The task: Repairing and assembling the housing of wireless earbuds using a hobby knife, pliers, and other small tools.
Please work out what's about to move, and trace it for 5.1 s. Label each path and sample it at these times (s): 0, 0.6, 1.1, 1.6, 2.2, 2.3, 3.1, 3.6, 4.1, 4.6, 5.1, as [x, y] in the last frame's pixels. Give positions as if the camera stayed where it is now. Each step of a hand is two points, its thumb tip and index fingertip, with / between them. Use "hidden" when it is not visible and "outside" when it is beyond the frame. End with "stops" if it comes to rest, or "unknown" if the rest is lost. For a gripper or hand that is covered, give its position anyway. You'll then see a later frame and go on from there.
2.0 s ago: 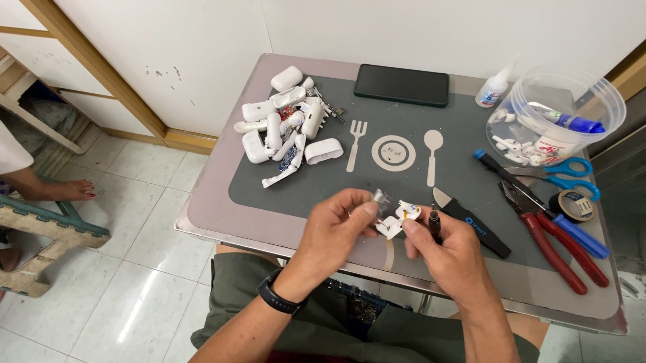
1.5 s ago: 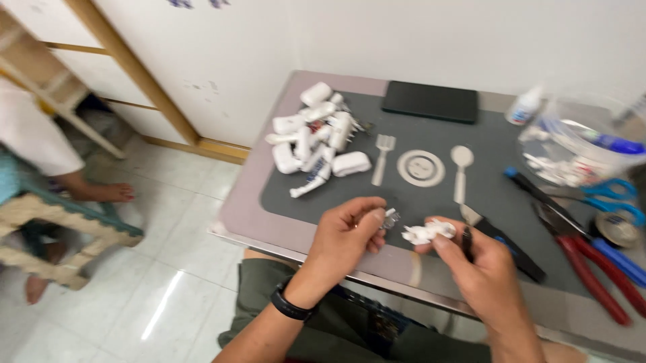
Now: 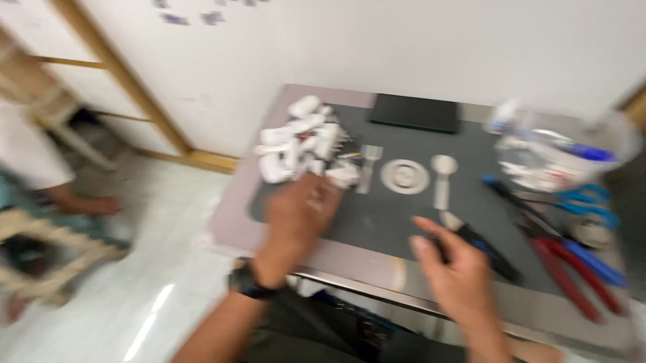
black precision screwdriver: [440, 248] [517, 272] [604, 316] [616, 325] [635, 338] [595, 317] [430, 266] [497, 219] stops
black-handled iFixit pry knife: [483, 249] [483, 249] [483, 249] [483, 249] [483, 249] [483, 249] [483, 249] [483, 249] [471, 240] [415, 266] [412, 282]
white plastic case insert with orange ribbon: [316, 199] [312, 170] stops
white earbud charging case body: hidden hidden [594, 167] [567, 160] [586, 108] [530, 172] [383, 259] [375, 232] [373, 233] [372, 234] [380, 239]
white charging case lid: hidden hidden hidden hidden hidden hidden [406, 246] [401, 230] [402, 231] [401, 225] [410, 239]
left hand: [332, 188]/[326, 190] [504, 156]/[508, 151] [593, 143]/[578, 147] [556, 143]/[546, 147] [558, 127]/[553, 116] [531, 187]/[531, 179] [386, 271]/[392, 248] [372, 232]/[380, 203] [367, 235]/[373, 197] [369, 238]/[376, 201] [379, 244]/[383, 209]
right hand: [418, 243]/[414, 223] [499, 270]/[497, 250] [596, 309]/[586, 298] unknown

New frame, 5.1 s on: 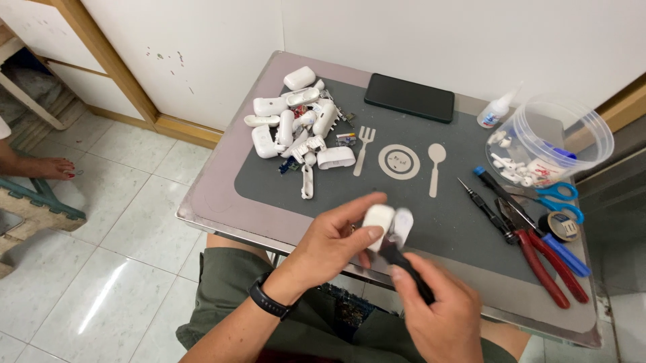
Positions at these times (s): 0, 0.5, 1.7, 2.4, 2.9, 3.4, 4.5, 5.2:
black-handled iFixit pry knife: [406, 268] [399, 252] [457, 230] [456, 230] [458, 231] [456, 233] [461, 230] [462, 228]
white earbud charging case body: [376, 224] [383, 218] [353, 213] [275, 180] [263, 174] stops
white charging case lid: [402, 226] [402, 215] [397, 207] [397, 207] [397, 207] [397, 207] [397, 207] [409, 201]
white case insert with green circuit board: hidden hidden [369, 176] [369, 176] [369, 176] [369, 176] [367, 207] [391, 229]
small copper-coloured component: hidden hidden [376, 204] [376, 204] [332, 177] [290, 152] [284, 158] [284, 158]
left hand: [377, 229]/[381, 194] [390, 224]/[382, 192] [357, 186]/[373, 198] [283, 174]/[276, 170] [381, 207]/[365, 208] [302, 155]/[285, 168] [364, 220]/[361, 213] [400, 208]/[389, 205]
right hand: [401, 269]/[403, 255] [394, 259]/[405, 275] [456, 238]/[468, 218] [455, 238]/[468, 219] [457, 240]/[467, 221] [456, 241]/[467, 223] [461, 242]/[471, 224] [474, 238]/[483, 224]

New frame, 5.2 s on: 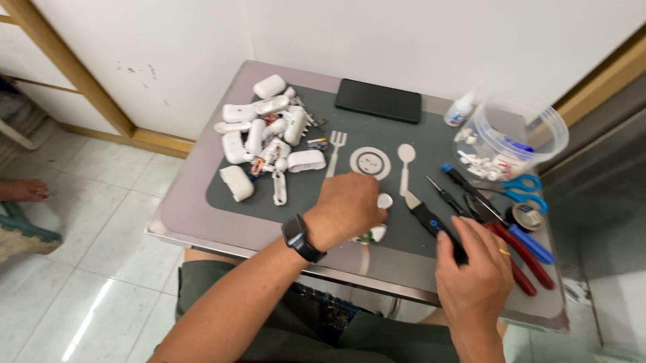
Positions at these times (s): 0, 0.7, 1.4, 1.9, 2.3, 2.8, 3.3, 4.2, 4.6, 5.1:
black-handled iFixit pry knife: [434, 225] [447, 230] [349, 247] [347, 252] [340, 248] [342, 245] [344, 252] [362, 229] [359, 228] [376, 236]
white charging case lid: [384, 202] [326, 206] [317, 215] [318, 215] [317, 215] [321, 215] [327, 225] [317, 210] [337, 213] [345, 224]
white inner lid liner: hidden hidden hidden hidden hidden hidden hidden [301, 213] [303, 214] [315, 227]
left hand: [375, 209]/[364, 206] [315, 194]/[340, 181] [310, 193]/[327, 184] [316, 195]/[331, 186] [316, 198]/[329, 188] [318, 198]/[332, 184] [326, 201]/[344, 200] [309, 196]/[318, 176] [318, 208]/[327, 196] [338, 223]/[329, 246]
right hand: [446, 233]/[453, 219] [440, 236]/[455, 224] [344, 254]/[347, 236] [342, 253]/[346, 233] [340, 251]/[344, 232] [340, 247]/[343, 229] [337, 259]/[351, 285] [333, 229]/[337, 222] [338, 228]/[339, 236] [348, 240]/[358, 224]

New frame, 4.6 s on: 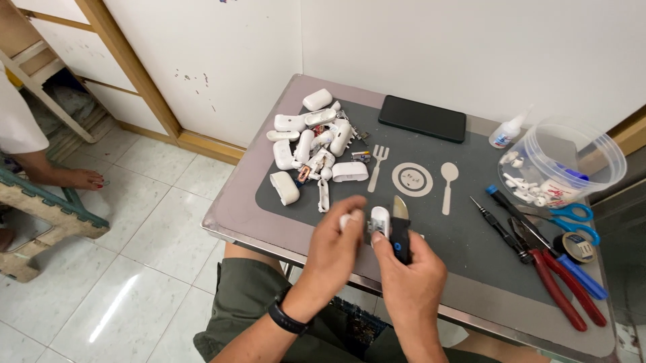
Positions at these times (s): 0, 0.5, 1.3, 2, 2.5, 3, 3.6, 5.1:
black-handled iFixit pry knife: [401, 239] [416, 250] [413, 253] [421, 254] [428, 254] [436, 247] [413, 254] [514, 258]
white charging case lid: [380, 223] [386, 235] [382, 238] [394, 238] [404, 258] [398, 248] [387, 257] [319, 197]
white inner lid liner: [346, 221] [359, 234] [357, 245] [363, 257] [366, 256] [374, 276] [364, 241] [300, 177]
left hand: [362, 215]/[370, 205] [382, 232]/[372, 253] [385, 244]/[398, 244] [394, 252]/[389, 245] [388, 263]/[394, 251] [373, 257]/[385, 260] [381, 227]/[388, 234] [409, 260]/[419, 229]
right hand: [380, 237]/[380, 245] [388, 250]/[398, 235] [389, 250]/[386, 240] [410, 242]/[391, 268] [409, 248]/[401, 274] [405, 243]/[404, 269] [390, 251]/[380, 266] [498, 259]/[490, 267]

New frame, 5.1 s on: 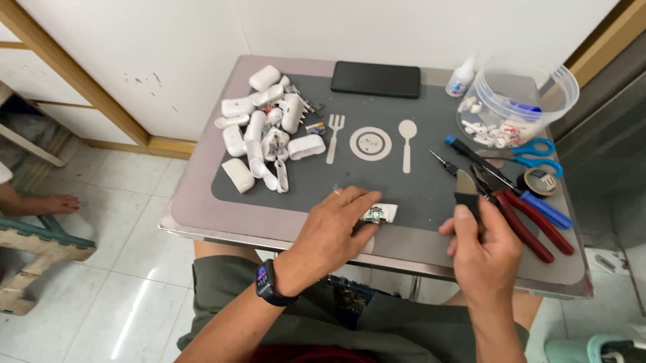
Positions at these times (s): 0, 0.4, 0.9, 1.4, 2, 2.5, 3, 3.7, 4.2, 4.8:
black precision screwdriver: [452, 169] [452, 169] [452, 169] [485, 172] [448, 216] [427, 214] [405, 192] [403, 187] [407, 187] [409, 190]
black-handled iFixit pry knife: [467, 205] [441, 214] stops
white case insert with green circuit board: [378, 214] [380, 215] [386, 209] [375, 219] [378, 226] stops
left hand: [375, 226]/[380, 193] [374, 227]/[380, 198] [380, 208]/[383, 201] [375, 224]/[380, 210] [374, 232]/[383, 217] [377, 234]/[381, 218] [378, 235]/[381, 217] [378, 235]/[374, 223] [379, 234]/[377, 220] [379, 232]/[383, 212]
right hand: [460, 209]/[455, 219] [438, 216]/[450, 193] [487, 208]/[493, 188] [510, 184]/[506, 181] [453, 201]/[472, 197] [431, 202]/[445, 202] [409, 188]/[398, 164] [399, 190]/[386, 158] [394, 194]/[391, 157] [406, 189]/[396, 170]

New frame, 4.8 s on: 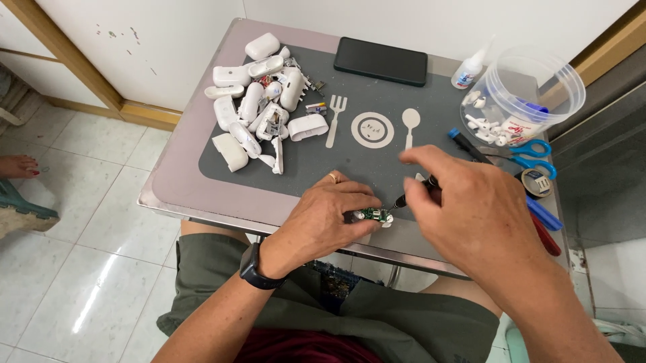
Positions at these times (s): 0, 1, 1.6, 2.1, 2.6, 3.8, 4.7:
black precision screwdriver: [424, 188] [417, 186] [415, 181] [414, 180] [413, 181] [507, 212] [495, 216]
white case insert with green circuit board: [372, 216] [370, 212] [366, 208] [366, 207] [368, 205] [360, 211] [368, 212]
left hand: [377, 226]/[382, 205] [376, 220]/[379, 205] [373, 215]/[375, 197] [376, 216]/[379, 197] [383, 204]/[386, 204] [368, 129]/[351, 138] [359, 221]/[360, 209]
right hand: [414, 184]/[404, 163] [400, 186]/[396, 149] [397, 176]/[393, 150] [403, 183]/[393, 145] [410, 183]/[394, 139] [524, 208]/[538, 191] [515, 214]/[525, 200]

